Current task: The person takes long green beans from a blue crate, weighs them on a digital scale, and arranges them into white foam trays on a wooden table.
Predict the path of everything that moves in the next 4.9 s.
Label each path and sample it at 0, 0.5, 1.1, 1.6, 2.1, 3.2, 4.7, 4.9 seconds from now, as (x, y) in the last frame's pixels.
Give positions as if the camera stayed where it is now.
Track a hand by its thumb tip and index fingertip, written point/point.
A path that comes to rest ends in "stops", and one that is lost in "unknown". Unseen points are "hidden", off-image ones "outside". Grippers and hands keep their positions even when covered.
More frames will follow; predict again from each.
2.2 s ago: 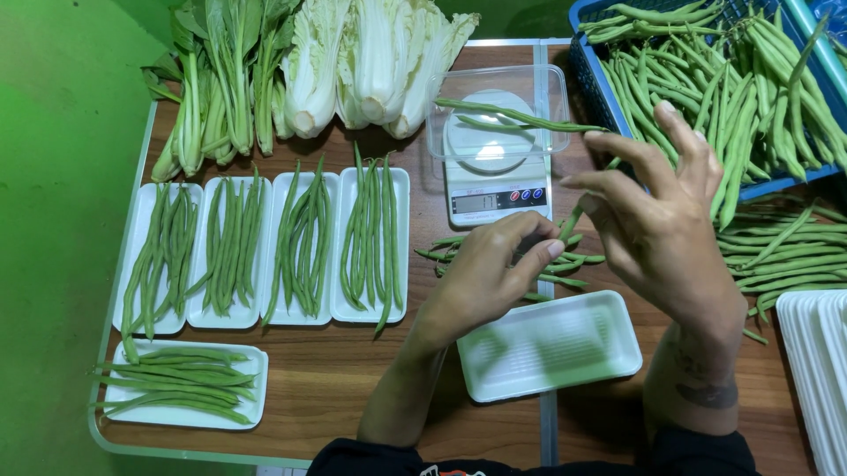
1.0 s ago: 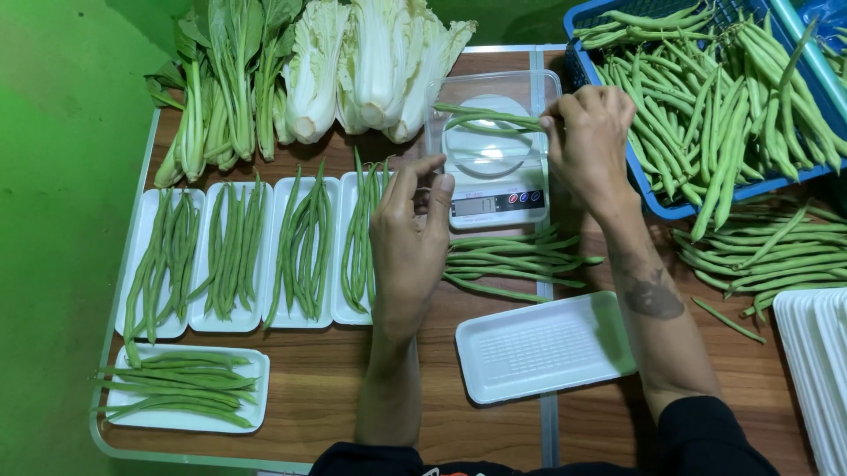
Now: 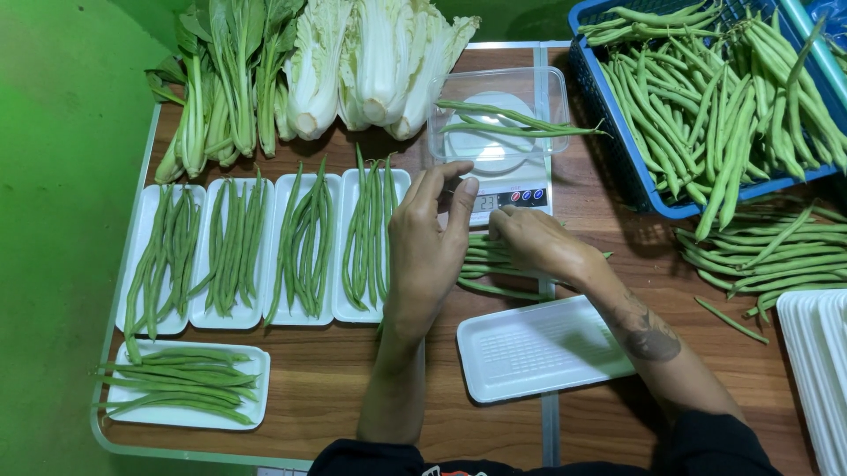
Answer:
slender green bean: hidden (503, 215) (515, 234) (531, 208) (559, 211) (535, 249) (544, 221) (540, 222)
left hand: (470, 179)/(471, 166) (457, 174)/(446, 141) (526, 199)/(534, 190) (540, 212)/(544, 208) (551, 224)/(554, 225) (544, 235)/(551, 220) (549, 221)/(548, 220) (547, 218)/(546, 221)
right hand: (509, 240)/(498, 234) (528, 225)/(509, 213) (528, 225)/(532, 156) (541, 193)/(547, 193) (565, 183)/(567, 184) (588, 187)/(572, 174) (568, 208)/(556, 197) (549, 214)/(550, 204)

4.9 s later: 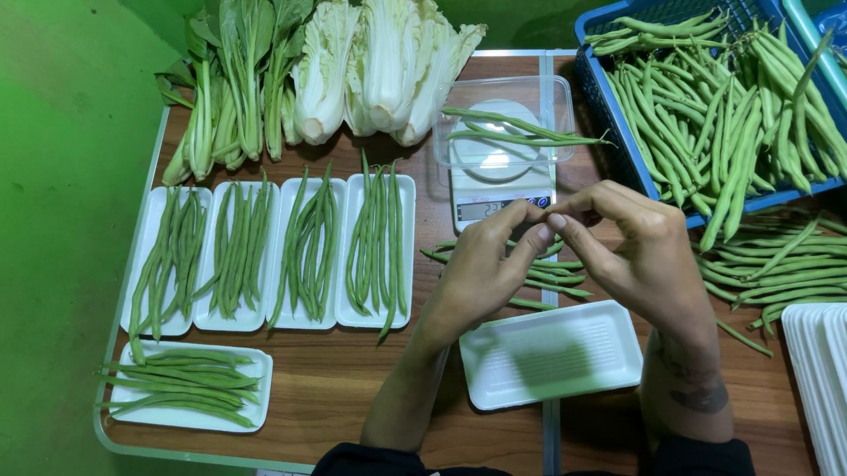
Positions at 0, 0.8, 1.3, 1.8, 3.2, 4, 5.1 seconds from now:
slender green bean: (543, 231) (523, 278) (546, 252) (553, 241) (530, 125) (497, 117) (493, 126)
left hand: (550, 228)/(549, 230) (561, 236)/(559, 240) (555, 252)/(556, 251) (555, 235)/(561, 249) (450, 199)/(462, 198) stops
right hand: (552, 224)/(553, 214) (562, 227)/(566, 223) (593, 194)/(593, 191) (577, 217)/(577, 208) (598, 135)/(605, 123) (508, 139)/(507, 134) (466, 128)/(460, 115)

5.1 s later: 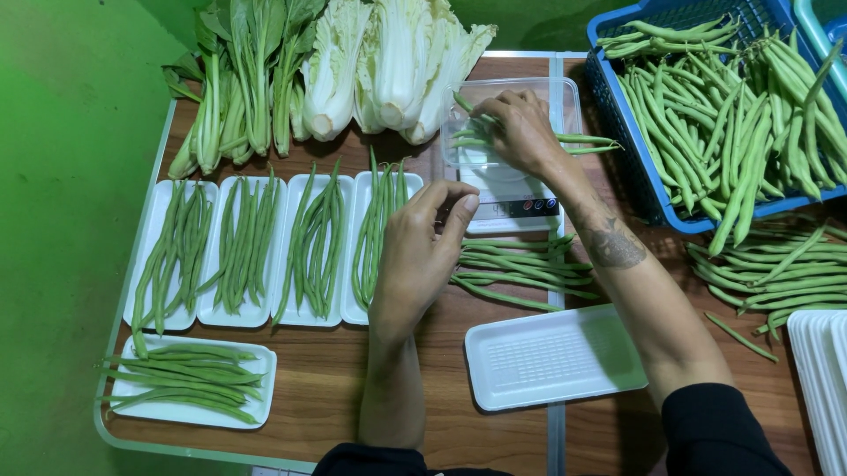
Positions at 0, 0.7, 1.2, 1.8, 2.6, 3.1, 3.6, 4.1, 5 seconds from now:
slender green bean: (510, 128) (530, 133) stops
slender green bean: hidden (531, 257) (544, 236) (535, 275) (547, 270) (545, 273) (543, 270) (540, 280) (578, 235)
left hand: (474, 198)/(477, 197) (476, 195)/(480, 194) (501, 203)/(502, 184) (551, 227)/(549, 237) (566, 240)/(567, 235) (569, 238)/(568, 236) (568, 236)/(568, 241) (567, 244)/(565, 247) (567, 250)/(568, 250)
right hand: (479, 130)/(474, 117) (510, 255)/(506, 253) (536, 227)/(535, 230) (551, 222)/(554, 216) (595, 223)/(578, 210) (578, 233)/(584, 229) (575, 238)/(568, 226) (597, 234)/(581, 229) (652, 189)/(657, 188)

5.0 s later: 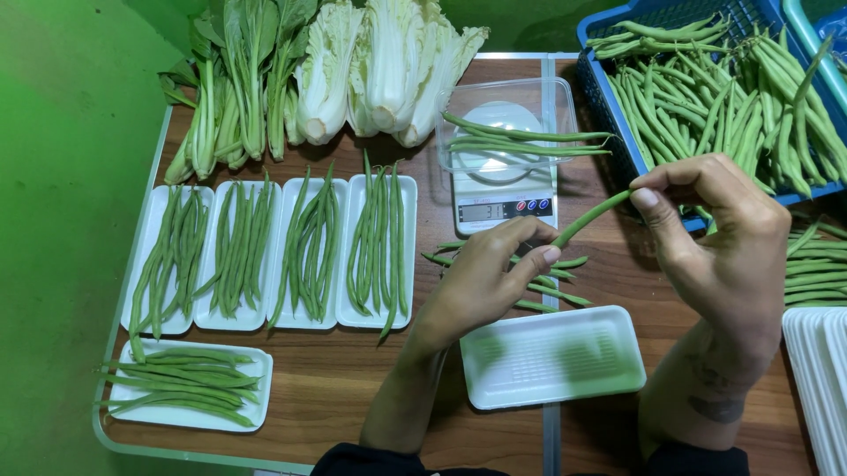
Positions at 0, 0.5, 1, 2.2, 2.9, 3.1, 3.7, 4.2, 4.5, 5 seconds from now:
slender green bean: (566, 234) (580, 212) (521, 174) (523, 137) (523, 137) (523, 137) (523, 137) (523, 137) (523, 137) hidden
slender green bean: hidden hidden hidden (512, 270) (518, 254) (511, 256) (538, 256) (588, 201) (562, 193) (514, 133)
left hand: (557, 249)/(559, 250) (531, 248)/(537, 243) (462, 189)/(471, 175) (473, 195)/(468, 165) (508, 205)/(512, 203) (521, 209)/(529, 210) (552, 239)/(551, 229) (544, 249)/(543, 248) (501, 217)/(518, 195) (448, 183)/(419, 137)
right hand: (639, 188)/(645, 186) (663, 189)/(667, 170) (581, 182)/(581, 169) (499, 267)/(494, 248) (520, 239)/(513, 239) (524, 247)/(530, 250) (562, 191)/(566, 190) (666, 141)/(674, 143) (639, 162)/(634, 151) (565, 136)/(575, 123)

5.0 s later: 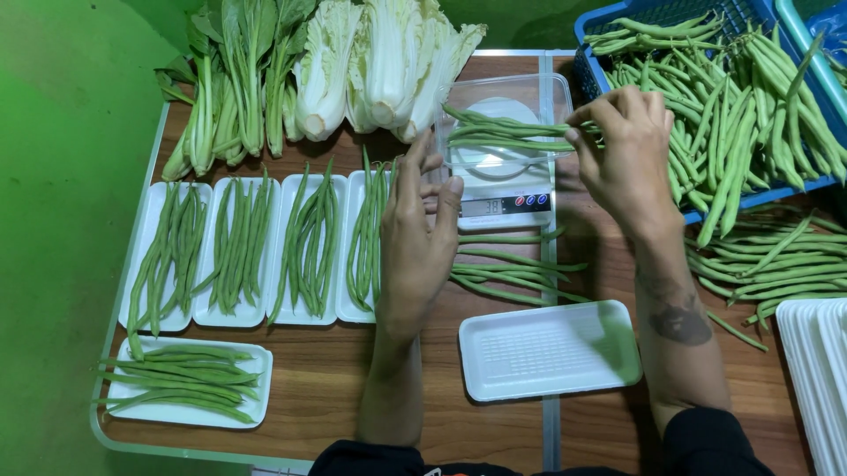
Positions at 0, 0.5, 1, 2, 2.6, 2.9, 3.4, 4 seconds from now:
straight green bean: (510, 238) (510, 238) (501, 248) (507, 268) (554, 229) (614, 194) (574, 191) (508, 121)
left hand: (454, 179)/(423, 133) (463, 184)/(450, 148) (471, 187)/(464, 156) (509, 198)/(511, 196) (553, 236)/(550, 248) (548, 250)/(550, 258) (523, 233)/(515, 231) (457, 181)/(446, 147)
right hand: (567, 134)/(577, 122) (531, 227)/(525, 213) (524, 257)/(518, 244) (530, 237)/(526, 227) (598, 161)/(600, 166) (698, 124)/(701, 135) (628, 182)/(634, 156) (552, 127)/(563, 113)

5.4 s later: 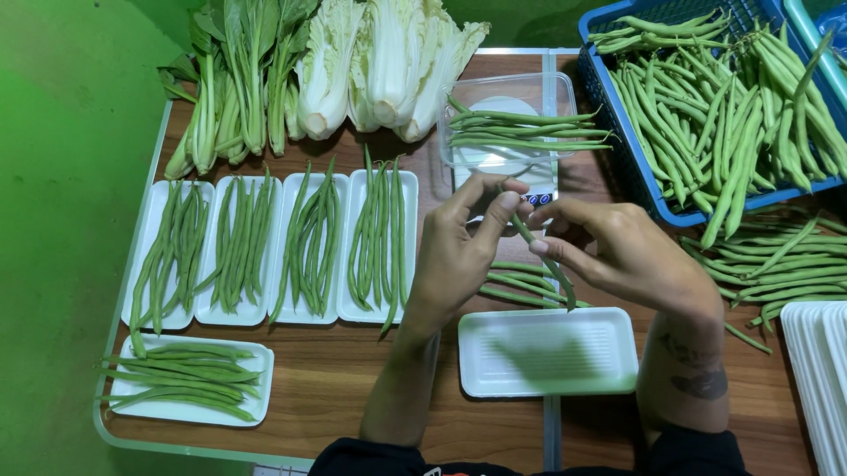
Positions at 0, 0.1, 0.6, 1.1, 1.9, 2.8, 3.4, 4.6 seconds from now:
long green bean: (544, 255) (534, 268) (550, 220) (618, 188) (518, 115) stops
very long green bean: hidden hidden hidden hidden (514, 281) (514, 280) (518, 230) (636, 192)
left hand: (517, 196)/(526, 191) (526, 206)/(537, 198) (554, 236)/(558, 232) (530, 257)/(540, 253) (454, 182)/(434, 137) (449, 174)/(457, 162) (480, 183)/(490, 164) (535, 263)/(540, 270)
right hand: (533, 252)/(524, 228) (547, 221)/(542, 181) (590, 168)/(595, 171) (734, 121)/(732, 132) (576, 118)/(584, 116) (519, 271)/(513, 260) (554, 262)/(540, 232) (768, 113)/(772, 109)

